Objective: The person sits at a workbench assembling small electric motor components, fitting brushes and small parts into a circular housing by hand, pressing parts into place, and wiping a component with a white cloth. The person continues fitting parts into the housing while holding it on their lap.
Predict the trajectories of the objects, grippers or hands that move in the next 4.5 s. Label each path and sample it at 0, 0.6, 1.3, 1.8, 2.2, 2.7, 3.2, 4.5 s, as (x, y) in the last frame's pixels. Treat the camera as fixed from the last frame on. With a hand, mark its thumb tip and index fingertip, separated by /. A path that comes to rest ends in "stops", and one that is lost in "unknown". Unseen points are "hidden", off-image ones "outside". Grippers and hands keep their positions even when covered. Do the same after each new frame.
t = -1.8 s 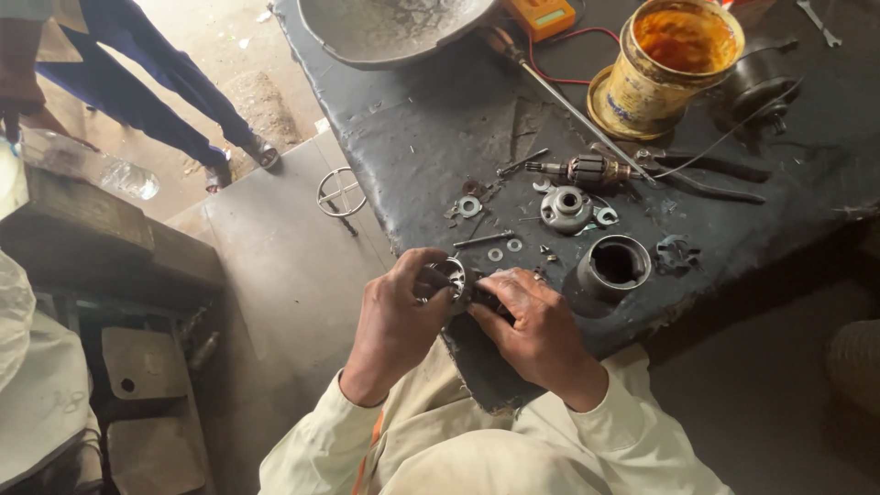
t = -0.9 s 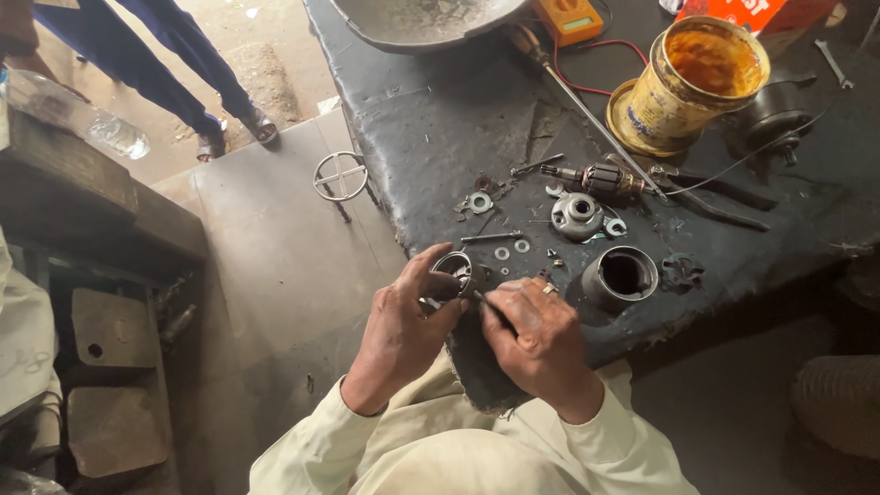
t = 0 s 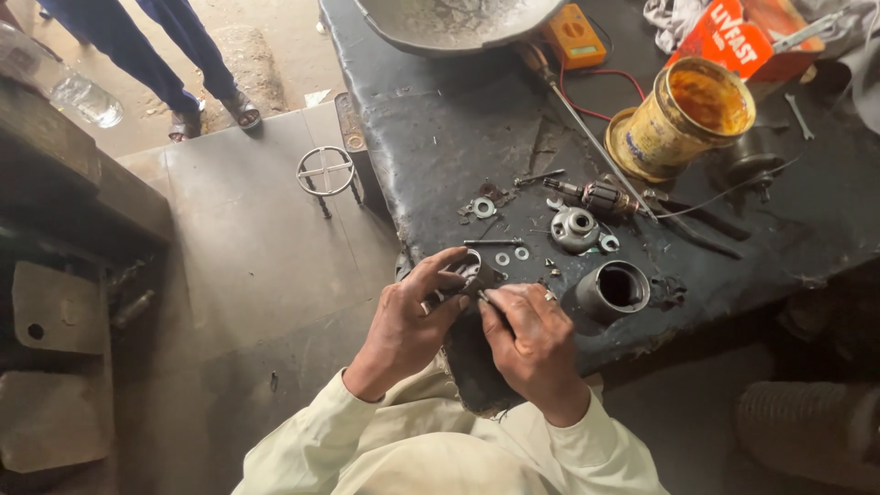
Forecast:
round metal motor end housing: (467, 274) (502, 282) (520, 288) (513, 269) (510, 279) (513, 282) (529, 290) (491, 273)
motor brush with terminal bolt: (483, 294) (477, 282) (481, 288) (452, 281) (456, 289) (481, 284) (524, 299) hidden
left hand: (463, 302)/(461, 247) (459, 299)/(474, 257) (458, 288)/(478, 263) (464, 286)/(476, 266) (466, 295)/(457, 254) (459, 299)/(456, 251) (493, 297)/(496, 270) (480, 290)/(487, 255)
right hand: (485, 304)/(492, 293) (480, 310)/(507, 275) (487, 315)/(507, 276) (459, 285)/(457, 273) (458, 294)/(457, 286) (486, 288)/(488, 277) (530, 308)/(530, 296) (494, 292)/(498, 273)

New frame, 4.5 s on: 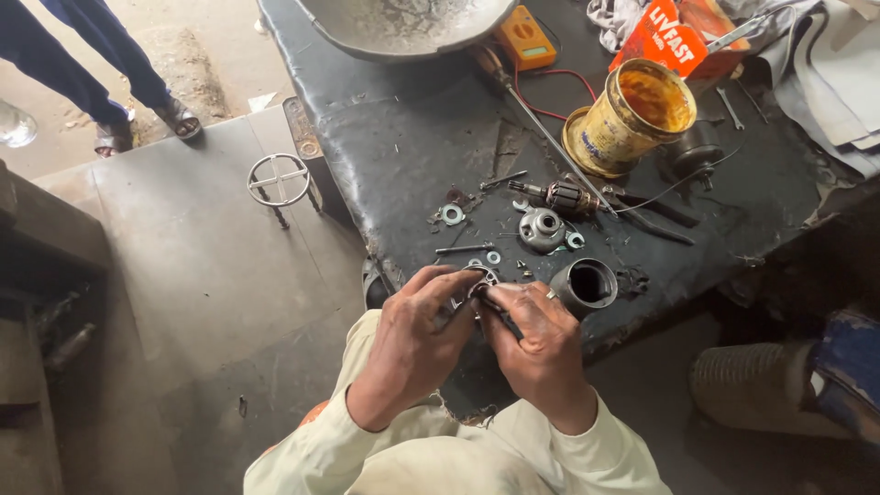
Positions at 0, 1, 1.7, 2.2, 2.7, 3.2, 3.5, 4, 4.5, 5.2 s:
motor brush with terminal bolt: hidden (481, 363) (476, 371) (475, 373) (449, 379) (451, 378) (452, 376) (447, 379) (440, 369) (462, 371)
left hand: (473, 308)/(478, 272) (471, 375)/(484, 350) (464, 385)/(478, 362) (462, 385)/(471, 365) (438, 385)/(454, 371) (424, 379)/(438, 364) (427, 375)/(435, 356) (423, 385)/(428, 366) (412, 372)/(415, 357) (453, 375)/(451, 366)
right hand: (485, 308)/(489, 288) (488, 375)/(489, 361) (485, 389)/(483, 376) (484, 393)/(486, 377) (475, 406)/(457, 390) (490, 400)/(475, 393) (483, 389)/(474, 375) (486, 403)/(477, 385) (482, 402)/(482, 390) (483, 388)/(481, 373)

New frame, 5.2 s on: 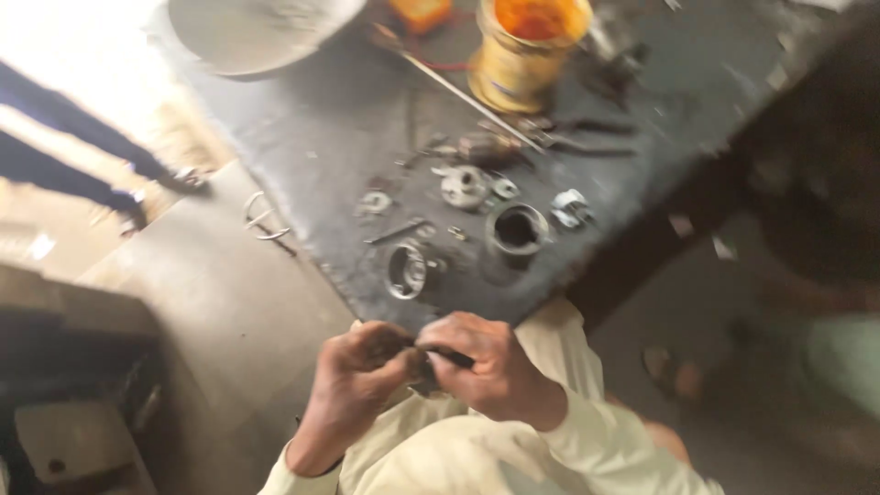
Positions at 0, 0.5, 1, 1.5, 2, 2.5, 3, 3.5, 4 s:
motor brush with terminal bolt: (417, 348) (421, 341) (431, 330) (425, 327) (398, 311) hidden hidden hidden hidden
left hand: (414, 354)/(414, 345) (418, 343)/(423, 337) (423, 333)/(428, 324) (414, 332)/(417, 320) (403, 322)/(404, 304) (404, 281)/(400, 260) (414, 275)/(413, 258) (427, 275)/(415, 236) (405, 282)/(395, 249)
right hand: (434, 360)/(425, 346) (438, 353)/(433, 348) (441, 337)/(436, 330) (436, 332)/(432, 323) (450, 318)/(444, 307) (471, 293)/(463, 284) (451, 293)/(445, 266) (450, 293)/(444, 266) (468, 294)/(464, 276)

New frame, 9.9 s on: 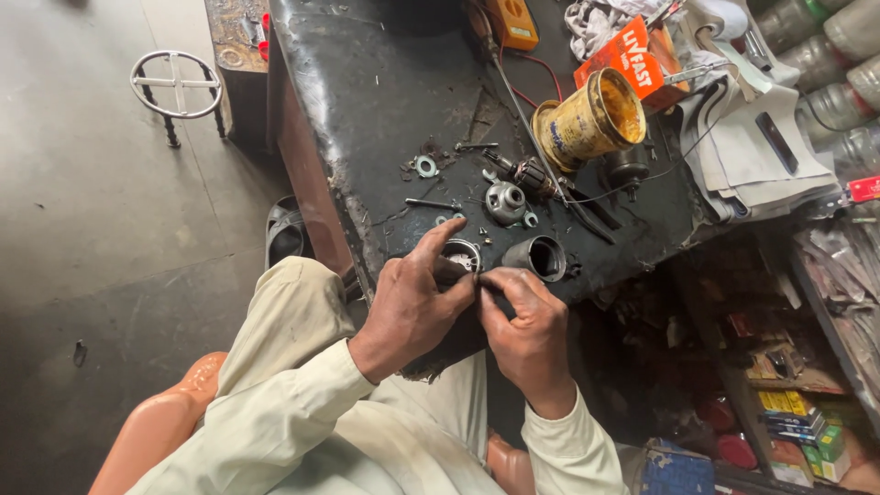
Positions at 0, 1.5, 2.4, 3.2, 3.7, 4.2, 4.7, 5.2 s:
round metal motor end housing: (458, 264) (464, 265) (465, 264) (465, 269) (469, 265) (468, 254) (449, 248) (436, 243)
motor brush with terminal bolt: (477, 279) (486, 283) (468, 283) (470, 289) (468, 277) (466, 280) (469, 264) (463, 266)
left hand: (466, 282)/(459, 216) (467, 289)/(455, 207) (463, 286)/(449, 216) (461, 287)/(449, 220) (454, 278)/(439, 213) (455, 279)/(436, 220) (454, 283)/(428, 215) (445, 282)/(440, 213)
right hand: (482, 291)/(486, 275) (485, 289)/(490, 275) (477, 282)/(478, 275) (484, 285)/(481, 276) (485, 281)/(489, 273) (476, 278)/(485, 267) (475, 276)/(484, 256) (468, 274)/(474, 264)

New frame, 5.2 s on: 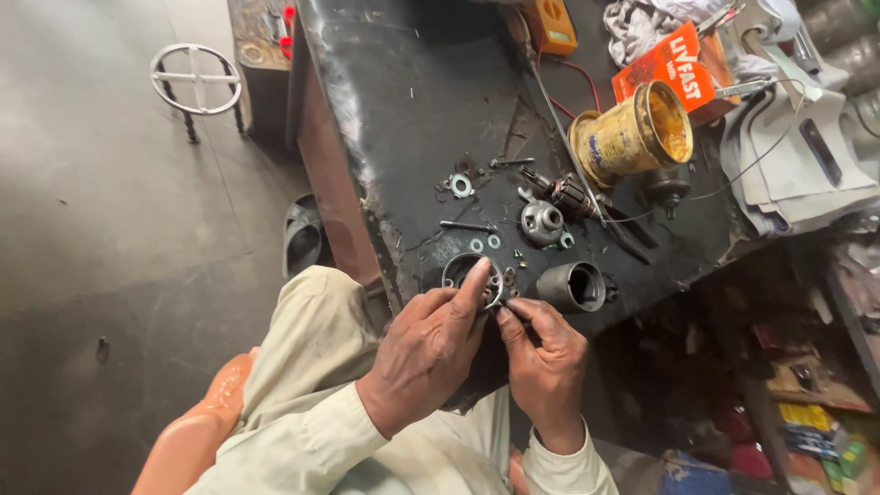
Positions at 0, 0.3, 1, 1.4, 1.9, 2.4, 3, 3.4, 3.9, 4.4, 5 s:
round metal motor end housing: (472, 282) (471, 271) (481, 283) (475, 294) (471, 291) (448, 261) (463, 273) (464, 269) (433, 274) (446, 279) (447, 277)
motor brush with terminal bolt: (498, 304) (499, 297) (498, 300) (492, 304) (486, 311) (483, 306) (479, 300) (464, 301) (446, 302) (465, 302) (468, 296)
small dark insulating washer: hidden hidden hidden hidden hidden hidden hidden hidden (521, 303) (512, 312) (474, 300)
left hand: (478, 320)/(478, 254) (472, 319)/(480, 246) (480, 309)/(466, 235) (480, 324)/(473, 256) (476, 322)/(480, 290) (475, 309)/(478, 264) (448, 314)/(475, 263) (457, 308)/(485, 262) (428, 303)/(433, 254) (451, 305)/(449, 255) (451, 303)/(450, 268)
right hand: (501, 309)/(507, 298) (500, 306)/(508, 298) (513, 311)/(516, 292) (499, 311)/(498, 284) (495, 308)/(496, 281) (460, 284)/(473, 250) (487, 309)/(489, 289) (506, 307)/(507, 289) (516, 320)/(519, 303) (514, 323)/(512, 311) (474, 313)/(477, 292)

